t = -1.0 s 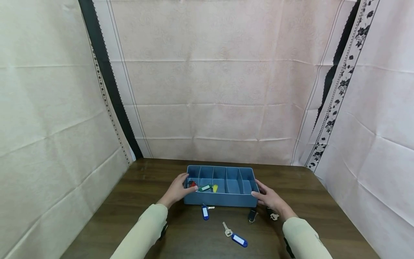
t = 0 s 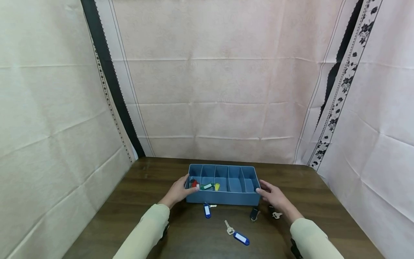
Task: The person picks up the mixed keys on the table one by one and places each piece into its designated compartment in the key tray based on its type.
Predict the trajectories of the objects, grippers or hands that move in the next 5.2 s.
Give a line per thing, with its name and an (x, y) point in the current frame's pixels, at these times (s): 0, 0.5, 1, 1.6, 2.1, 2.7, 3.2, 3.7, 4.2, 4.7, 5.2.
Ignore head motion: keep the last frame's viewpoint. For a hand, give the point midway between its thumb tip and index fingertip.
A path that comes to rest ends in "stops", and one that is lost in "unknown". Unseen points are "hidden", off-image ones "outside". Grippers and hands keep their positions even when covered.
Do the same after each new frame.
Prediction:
key with blue tag: (239, 236) (239, 236) (239, 236) (239, 236) (236, 236) (236, 234) (234, 222) (236, 199) (239, 181) (240, 174) (235, 188)
right hand: (257, 184) (266, 184) (246, 209) (233, 228) (231, 233) (232, 231) (232, 215) (236, 192) (239, 175) (240, 168) (241, 166)

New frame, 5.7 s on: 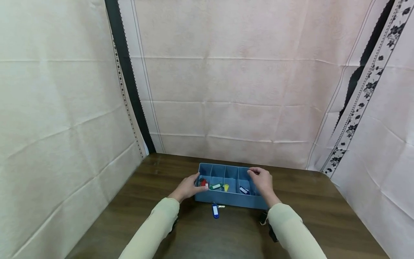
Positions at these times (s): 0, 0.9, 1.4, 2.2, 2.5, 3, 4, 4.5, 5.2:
key with blue tag: (215, 210) (215, 210) (215, 210) (215, 210) (215, 211) (215, 212) (213, 214) (215, 208) (238, 187)
right hand: (248, 170) (229, 180) (219, 200) (210, 209) (211, 212) (212, 207) (211, 205) (214, 201) (238, 179)

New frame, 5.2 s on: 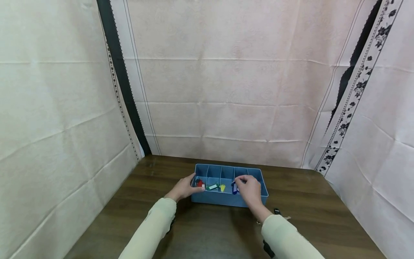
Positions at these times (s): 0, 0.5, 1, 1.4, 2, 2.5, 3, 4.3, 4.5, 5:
key with blue tag: (234, 187) (248, 177) (247, 176) (242, 191) stops
right hand: (234, 179) (248, 170) (248, 168) (250, 166) (266, 165) (278, 173) (280, 189) (279, 218) stops

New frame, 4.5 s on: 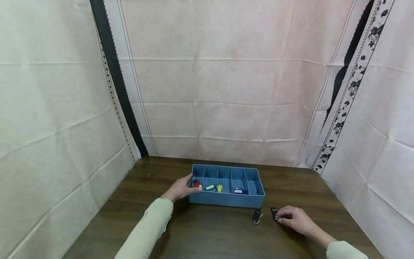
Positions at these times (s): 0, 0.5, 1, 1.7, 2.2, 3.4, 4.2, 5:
key with black tag: (276, 215) (276, 215) (275, 214) (272, 204) (275, 188) (257, 177) (253, 193) (253, 193)
right hand: (275, 219) (275, 219) (275, 216) (275, 199) (275, 184) (259, 170) (260, 170) (270, 178)

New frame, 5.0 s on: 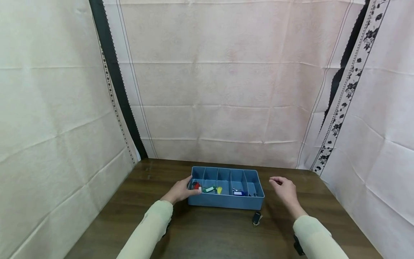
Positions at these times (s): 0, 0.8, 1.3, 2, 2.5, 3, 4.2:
right hand: (269, 180) (274, 187) (271, 196) (263, 209) (255, 218) (252, 222) (253, 215)

